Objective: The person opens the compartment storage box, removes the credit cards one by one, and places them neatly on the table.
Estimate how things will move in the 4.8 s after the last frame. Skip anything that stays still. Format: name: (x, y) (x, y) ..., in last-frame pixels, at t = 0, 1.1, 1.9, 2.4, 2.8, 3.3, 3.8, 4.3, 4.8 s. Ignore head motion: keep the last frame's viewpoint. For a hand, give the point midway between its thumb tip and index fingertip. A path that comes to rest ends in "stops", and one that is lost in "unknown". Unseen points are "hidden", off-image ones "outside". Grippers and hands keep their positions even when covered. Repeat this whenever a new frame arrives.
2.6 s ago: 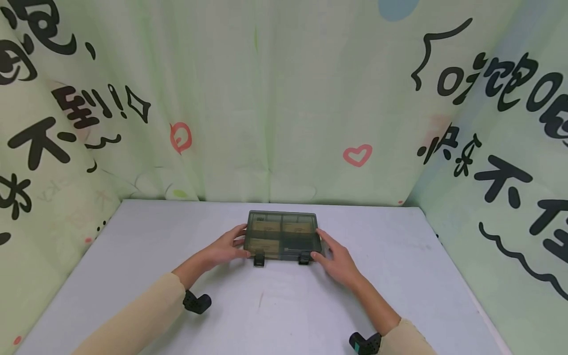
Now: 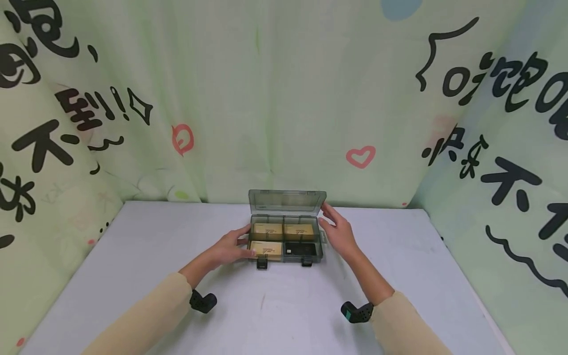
right hand: (328, 208) (323, 212) (320, 220) (320, 227) (319, 231) (319, 237) (319, 240) (316, 243) (315, 245)

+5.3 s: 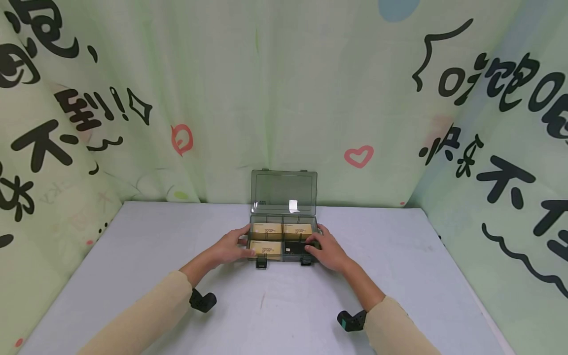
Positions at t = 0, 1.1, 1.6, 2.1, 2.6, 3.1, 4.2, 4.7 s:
black credit card: (299, 248) (299, 248) (301, 247) (303, 246) (308, 240) (313, 236) (332, 233) (338, 235)
right hand: (314, 244) (314, 243) (316, 243) (318, 241) (323, 237) (328, 232) (348, 231) (356, 230)

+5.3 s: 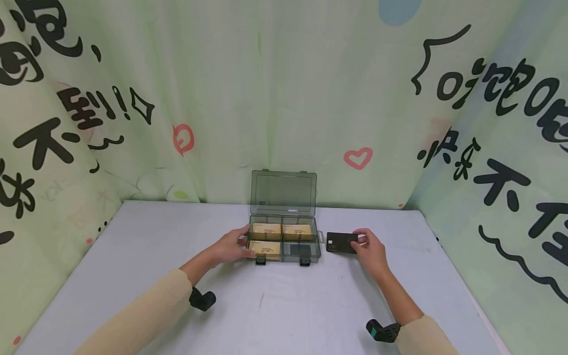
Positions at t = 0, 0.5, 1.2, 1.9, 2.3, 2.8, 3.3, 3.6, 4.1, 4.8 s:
black credit card: (342, 243) (338, 241) (334, 233) (333, 231) (332, 233) (333, 234) (333, 236) (342, 229) stops
right hand: (359, 236) (354, 235) (351, 228) (349, 228) (347, 228) (344, 231) (345, 230) (344, 227) (333, 224) (320, 221)

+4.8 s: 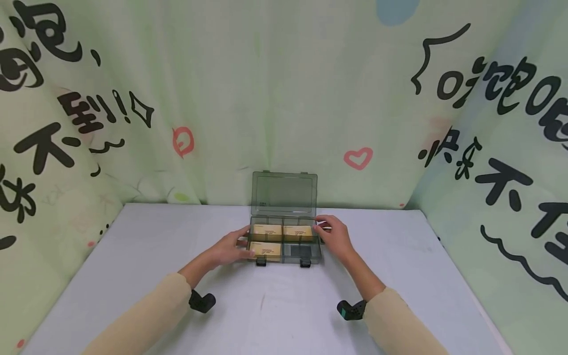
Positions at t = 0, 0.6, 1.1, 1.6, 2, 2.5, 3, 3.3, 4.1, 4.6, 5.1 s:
gold credit card: (298, 232) (298, 232) (298, 232) (298, 231) (298, 232) (298, 232) (298, 231) (299, 230) (302, 230) (305, 220) (309, 219)

